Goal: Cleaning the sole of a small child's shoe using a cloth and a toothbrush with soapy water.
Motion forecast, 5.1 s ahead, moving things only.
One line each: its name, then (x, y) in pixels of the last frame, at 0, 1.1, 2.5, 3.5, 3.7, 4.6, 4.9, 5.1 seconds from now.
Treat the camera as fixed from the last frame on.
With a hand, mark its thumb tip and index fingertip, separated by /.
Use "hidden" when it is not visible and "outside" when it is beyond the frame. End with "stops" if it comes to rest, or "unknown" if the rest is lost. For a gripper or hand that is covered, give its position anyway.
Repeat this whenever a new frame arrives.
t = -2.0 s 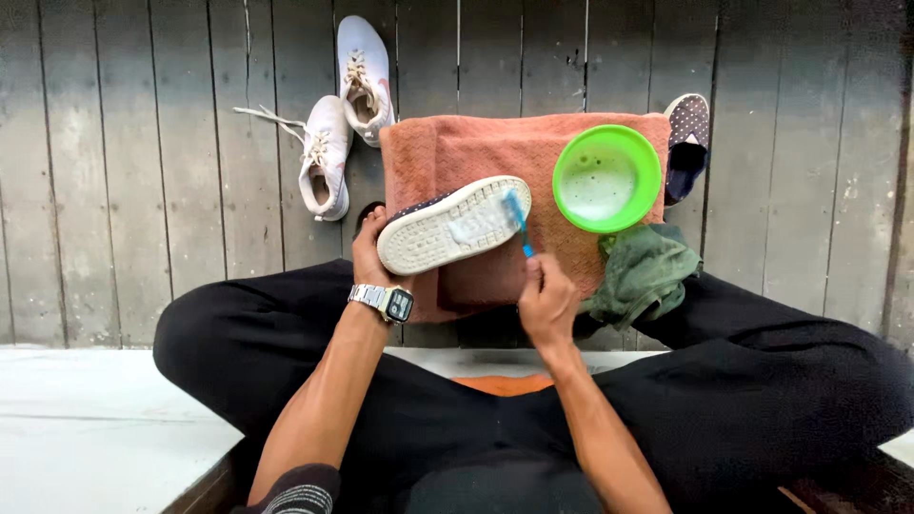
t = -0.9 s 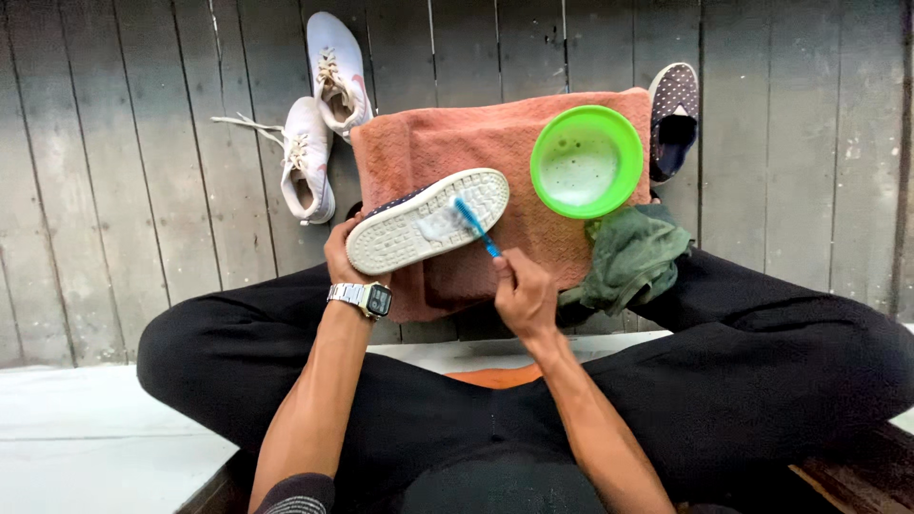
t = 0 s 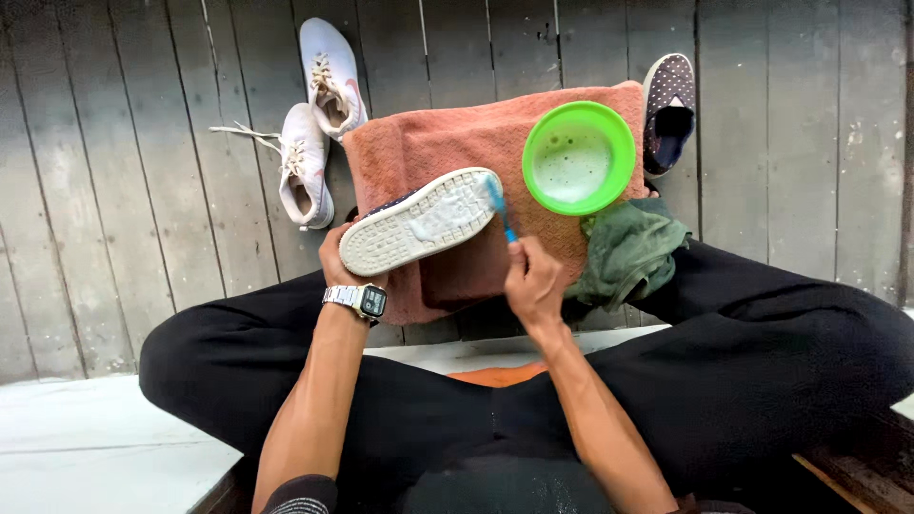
blue toothbrush: (507, 226) (473, 253) (473, 269) (463, 265) (498, 231) (496, 230) (491, 236) (458, 259)
left hand: (354, 223)/(360, 223) (344, 225)/(350, 224) (339, 243)/(370, 238) (344, 236)/(374, 231) (345, 233)/(371, 225) (369, 222)/(371, 224) stops
right hand: (516, 245)/(512, 255) (490, 273)/(486, 281) (490, 292)/(489, 307) (479, 287)/(481, 299) (508, 254)/(504, 262) (508, 249)/(503, 258) (502, 253)/(497, 265) (474, 273)/(475, 292)

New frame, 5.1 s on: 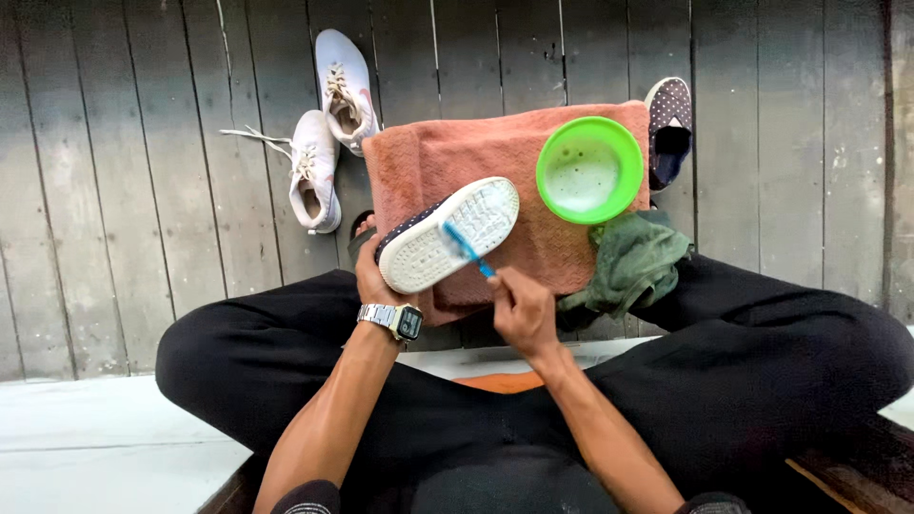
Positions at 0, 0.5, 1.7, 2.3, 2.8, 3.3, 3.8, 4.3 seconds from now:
blue toothbrush: (477, 260) (513, 230) (496, 239) (497, 240) (530, 220) (512, 234) (519, 233) (519, 238)
left hand: (392, 225)/(394, 228) (395, 224)/(399, 227) (385, 230)/(384, 222) (384, 225)/(376, 210) (388, 219)/(383, 210) (379, 229)/(371, 216) (387, 222)/(386, 209) (389, 232)/(385, 226)
right hand: (493, 274)/(492, 293) (527, 250)/(520, 262) (513, 261)/(508, 269) (513, 258)/(516, 271) (541, 240)/(535, 251) (528, 247)/(523, 257) (532, 252)/(526, 259) (533, 259)/(529, 271)

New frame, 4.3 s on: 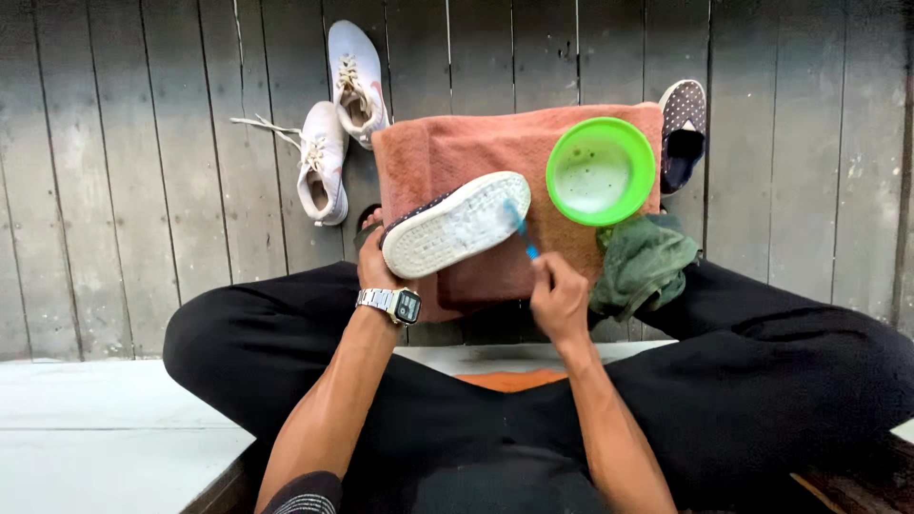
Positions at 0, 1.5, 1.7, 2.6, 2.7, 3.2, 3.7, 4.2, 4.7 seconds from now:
blue toothbrush: (526, 238) (506, 243) (511, 238) (502, 248) (508, 247) (516, 236) (495, 257) (516, 242) (505, 255)
left hand: (395, 229)/(391, 223) (407, 245)/(395, 230) (406, 242)/(397, 230) (396, 231)/(406, 234) (398, 233)/(407, 235) (403, 228)/(412, 233) (406, 216)/(416, 226) (419, 201)/(416, 222) (423, 205)/(421, 221)
right hand: (539, 260)/(535, 272) (523, 269)/(512, 274) (527, 261)/(519, 273) (517, 271)/(512, 281) (522, 264)/(519, 274) (529, 260)/(522, 274) (513, 277)/(511, 291) (527, 265)/(522, 279) (519, 277)/(511, 290)

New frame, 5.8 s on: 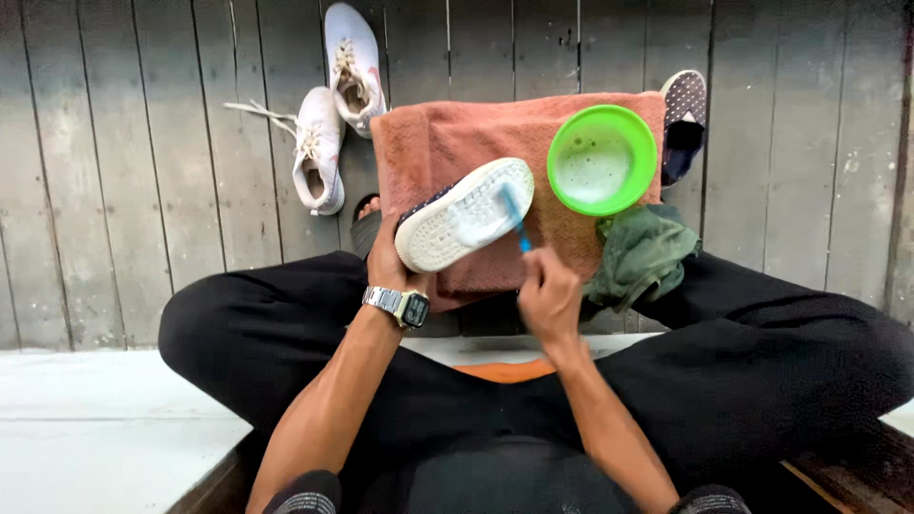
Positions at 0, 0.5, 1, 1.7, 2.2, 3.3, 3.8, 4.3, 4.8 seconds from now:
blue toothbrush: (520, 231) (500, 252) (529, 227) (527, 227) (499, 258) (509, 260) (501, 269) (493, 272) (498, 249)
left hand: (420, 205)/(423, 215) (416, 197)/(423, 209) (405, 204)/(411, 215) (417, 193)/(424, 205) (409, 211)/(417, 215) (432, 195)/(443, 205) (445, 185)/(447, 192) (431, 197)/(440, 203) (440, 197)/(413, 196)
right hand: (533, 256)/(524, 266) (513, 274)/(509, 282) (539, 250)/(532, 262) (538, 253)/(531, 264) (513, 281)/(509, 298) (524, 287)/(521, 313) (523, 296)/(509, 323) (510, 296)/(501, 320) (516, 276)/(502, 293)

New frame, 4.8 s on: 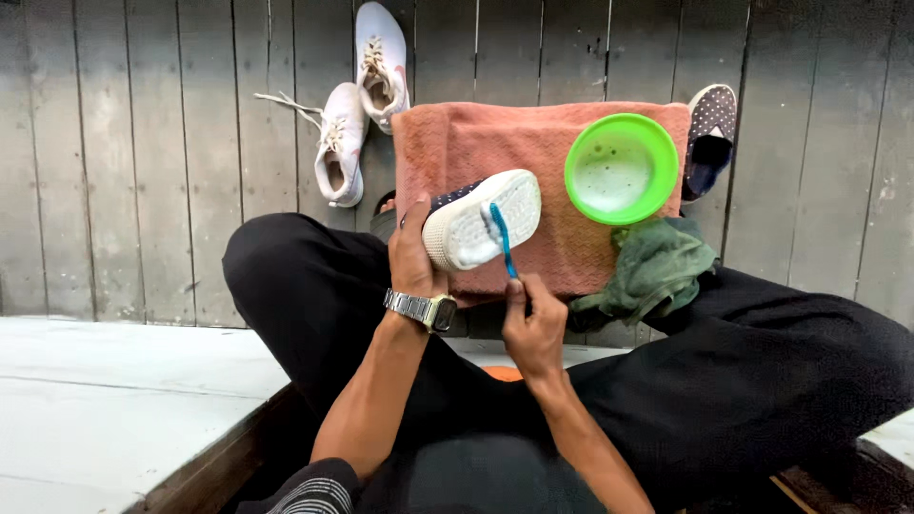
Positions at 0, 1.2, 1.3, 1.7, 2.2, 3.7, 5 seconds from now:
blue toothbrush: (507, 251) (493, 268) (497, 260) (507, 256) (507, 265) (501, 258) (503, 267)
left hand: (451, 195)/(425, 193) (435, 204)/(427, 199) (432, 204)/(426, 200) (426, 203)/(429, 200) (429, 199)/(409, 195) (431, 198)/(435, 199) (420, 199)/(427, 201)
right hand: (523, 279)/(508, 296) (516, 295)/(501, 318) (512, 286)/(506, 304) (522, 283)/(512, 296) (521, 292)/(516, 309) (518, 277)/(510, 296) (524, 285)/(520, 300)

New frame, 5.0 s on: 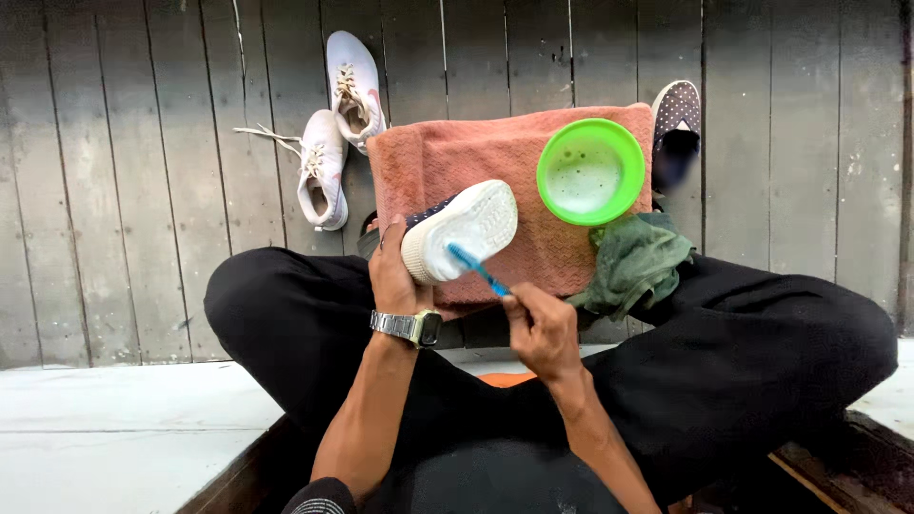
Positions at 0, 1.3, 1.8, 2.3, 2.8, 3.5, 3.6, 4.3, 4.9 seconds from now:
blue toothbrush: (487, 277) (493, 262) (490, 264) (484, 284) (492, 260) (480, 275) (490, 284) (502, 261) (510, 258)
left hand: (401, 218)/(409, 219) (418, 216)/(404, 214) (414, 219)/(415, 215) (405, 224)/(406, 217) (406, 223)/(410, 217) (408, 223)/(416, 222) (420, 218)/(416, 219) (408, 219)/(412, 218) (409, 221)/(402, 220)
right hand: (508, 292)/(506, 307) (509, 281)/(506, 294) (510, 281)/(507, 298) (499, 298)/(500, 312) (508, 279)/(507, 296) (500, 286)/(499, 308) (508, 293)/(506, 312) (517, 278)/(514, 296) (521, 275)/(518, 293)

